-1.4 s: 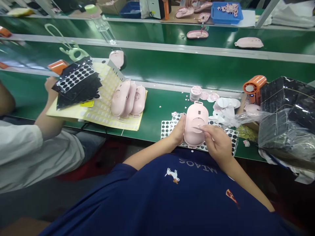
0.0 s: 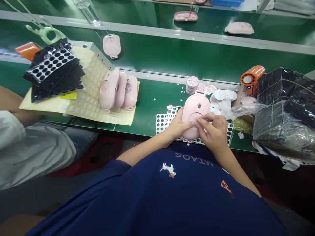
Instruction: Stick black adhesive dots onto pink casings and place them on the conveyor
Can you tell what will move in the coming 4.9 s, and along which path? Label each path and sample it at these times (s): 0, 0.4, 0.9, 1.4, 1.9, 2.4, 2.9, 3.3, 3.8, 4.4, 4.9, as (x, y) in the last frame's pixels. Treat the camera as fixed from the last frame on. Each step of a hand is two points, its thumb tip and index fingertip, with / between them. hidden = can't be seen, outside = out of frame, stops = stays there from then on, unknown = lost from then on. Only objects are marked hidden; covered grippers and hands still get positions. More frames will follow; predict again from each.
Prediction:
pink plastic casing: (195, 117) (195, 118) (195, 117) (197, 115) (178, 102) (187, 109) (187, 110) (190, 110) (202, 111) stops
round pink label sticker: (195, 121) (195, 122) (195, 121) (197, 121) (178, 104) (188, 112) (188, 112) (191, 115) (202, 122) stops
black adhesive dot: hidden hidden hidden hidden hidden hidden (211, 124) (215, 120) (208, 112) stops
left hand: (197, 121)/(193, 107) (198, 122)/(193, 109) (196, 120)/(192, 107) (195, 119)/(191, 107) (175, 107)/(171, 101) (185, 114)/(182, 103) (186, 114)/(183, 106) (189, 116)/(184, 104) (198, 123)/(196, 107) stops
right hand: (198, 124)/(196, 120) (196, 124)/(194, 121) (198, 124)/(195, 120) (199, 123)/(213, 104) (207, 124)/(203, 121) (209, 123)/(207, 121) (210, 125)/(211, 128) (216, 120)/(219, 121) (207, 114)/(211, 115) (206, 112)/(211, 114) (206, 111)/(212, 114)

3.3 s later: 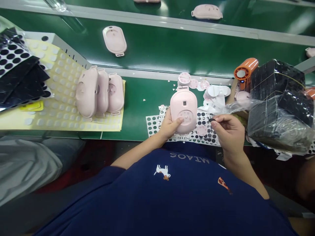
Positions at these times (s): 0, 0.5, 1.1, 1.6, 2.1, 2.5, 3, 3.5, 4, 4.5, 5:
pink plastic casing: (184, 111) (197, 112) (197, 112) (197, 112) (196, 113) (194, 115) (161, 37) (201, 28) (201, 46) stops
pink plastic casing: (115, 40) (115, 40) (115, 40) (115, 40) (115, 40) (115, 40) (115, 40) (115, 40) (154, 42) (181, 92) (206, 114)
round pink label sticker: (185, 117) (197, 125) (197, 124) (197, 124) (198, 124) (191, 125) (164, 36) (205, 25) (206, 35) stops
round pink label sticker: (201, 130) (201, 130) (201, 130) (201, 130) (201, 130) (201, 130) (201, 130) (201, 130) (201, 130) (207, 126) (201, 116)
black adhesive dot: (211, 120) (203, 115) (203, 115) (204, 116) (202, 114) (199, 112) (157, 30) (184, 27) (209, 24) stops
left hand: (183, 118)/(178, 103) (193, 125)/(190, 107) (194, 127)/(192, 108) (192, 127)/(192, 108) (192, 129)/(191, 109) (189, 127)/(188, 107) (150, 59)/(150, 58) (170, 38)/(168, 38) (145, 43)/(139, 41) (169, 94)/(171, 89) (194, 111)/(196, 106)
right hand: (212, 121)/(215, 121) (203, 116)/(207, 116) (202, 115)/(207, 115) (202, 114)/(208, 115) (201, 115)/(210, 105) (198, 115)/(205, 101) (200, 127)/(200, 122) (200, 126)/(198, 122) (201, 130)/(200, 122) (206, 123)/(204, 125) (203, 122)/(195, 121)

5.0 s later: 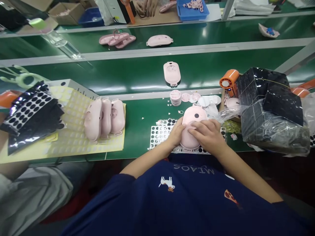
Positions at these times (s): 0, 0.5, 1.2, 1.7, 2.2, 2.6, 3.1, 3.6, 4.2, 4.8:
pink plastic casing: (193, 127) (190, 125) (190, 127) (188, 127) (141, 77) (136, 71) (141, 75) stops
pink plastic casing: (94, 119) (94, 119) (94, 119) (94, 119) (94, 119) (94, 119) (98, 115) (99, 118) (108, 113) (114, 115)
round pink label sticker: (192, 127) (191, 127) (191, 131) (189, 129) (141, 74) (135, 68) (138, 71) stops
left hand: (186, 123)/(189, 118) (190, 129)/(186, 114) (189, 131)/(184, 116) (187, 130)/(182, 117) (138, 71)/(136, 74) (142, 72)/(138, 66) (121, 122)/(101, 110) (119, 115)/(99, 111) (127, 116)/(117, 110) (120, 116)/(119, 109)
right hand: (195, 133)/(188, 133) (190, 147)/(188, 132) (198, 133)/(196, 134) (196, 142)/(190, 136) (201, 142)/(199, 142) stops

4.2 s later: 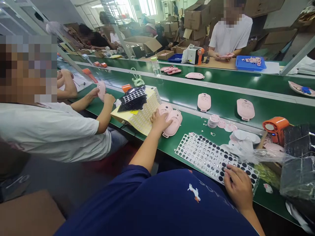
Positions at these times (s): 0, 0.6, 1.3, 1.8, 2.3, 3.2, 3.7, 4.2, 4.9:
pink plastic casing: (161, 113) (163, 116) (166, 98) (169, 91) (183, 95) (193, 98) stops
pink plastic casing: (167, 113) (167, 113) (167, 113) (167, 113) (167, 113) (176, 116) (172, 86) (172, 86) (180, 95)
pink plastic casing: (173, 123) (173, 123) (173, 123) (173, 123) (173, 123) (173, 123) (173, 123) (173, 123) (193, 120)
left hand: (172, 120)/(168, 113) (168, 118)/(169, 113) (166, 105)/(160, 99) (167, 95)/(167, 92) (186, 91)/(184, 93) (171, 120)/(172, 116) (170, 85)/(168, 84) (177, 87)/(173, 83) (185, 125)/(182, 122)

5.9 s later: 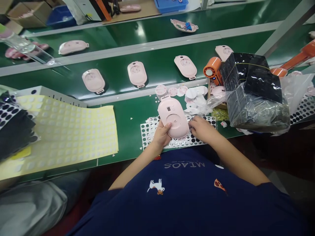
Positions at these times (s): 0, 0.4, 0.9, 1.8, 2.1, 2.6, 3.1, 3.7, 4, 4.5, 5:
pink plastic casing: (173, 118) (173, 117) (185, 119) (186, 117) (189, 120) (147, 118) (158, 119) (153, 116) (153, 115) (155, 114) (162, 119)
white sheet of black adhesive dots: (178, 132) (178, 132) (178, 132) (178, 132) (178, 132) (181, 131) (172, 136) (165, 137) (163, 133) stops
round pink label sticker: hidden hidden hidden hidden hidden (182, 90) (182, 90) (182, 90) (174, 90) (174, 90) (161, 117)
black adhesive dot: hidden (196, 128) (189, 117) (191, 116) (192, 112) (141, 110) (154, 110) (149, 107) (148, 105) (153, 100) (163, 104)
left hand: (171, 122)/(169, 111) (172, 121)/(168, 113) (185, 130)/(180, 117) (188, 132)/(182, 117) (186, 127)/(182, 113) (144, 123)/(140, 117) (154, 122)/(151, 117) (150, 121)/(147, 113) (151, 119)/(147, 112) (149, 114)/(151, 106) (160, 119)/(160, 110)
right hand: (192, 127)/(189, 127) (195, 127)/(197, 129) (191, 119)/(192, 118) (193, 117)/(192, 116) (191, 111)/(195, 98) (189, 142)/(187, 128) (179, 141)/(175, 135) (177, 129)/(172, 128) (173, 93)/(171, 93) (175, 94)/(172, 93) (168, 141)/(160, 123)

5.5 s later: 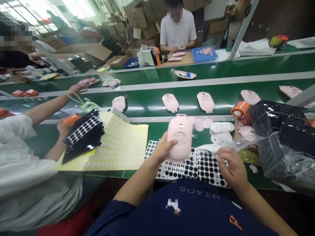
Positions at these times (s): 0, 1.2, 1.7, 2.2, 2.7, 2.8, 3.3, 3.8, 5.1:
pink plastic casing: (180, 138) (163, 105) stops
pink plastic casing: (119, 104) hidden hidden (179, 129) (175, 135) stops
round pink label sticker: (180, 140) (163, 102) stops
black adhesive dot: (181, 126) (162, 98) stops
right hand: (217, 158)/(215, 160) (218, 170)/(211, 168) (214, 172)/(211, 172) (223, 166)/(215, 164) (195, 165)/(192, 163) (192, 163)/(190, 162) (189, 161)/(187, 159) stops

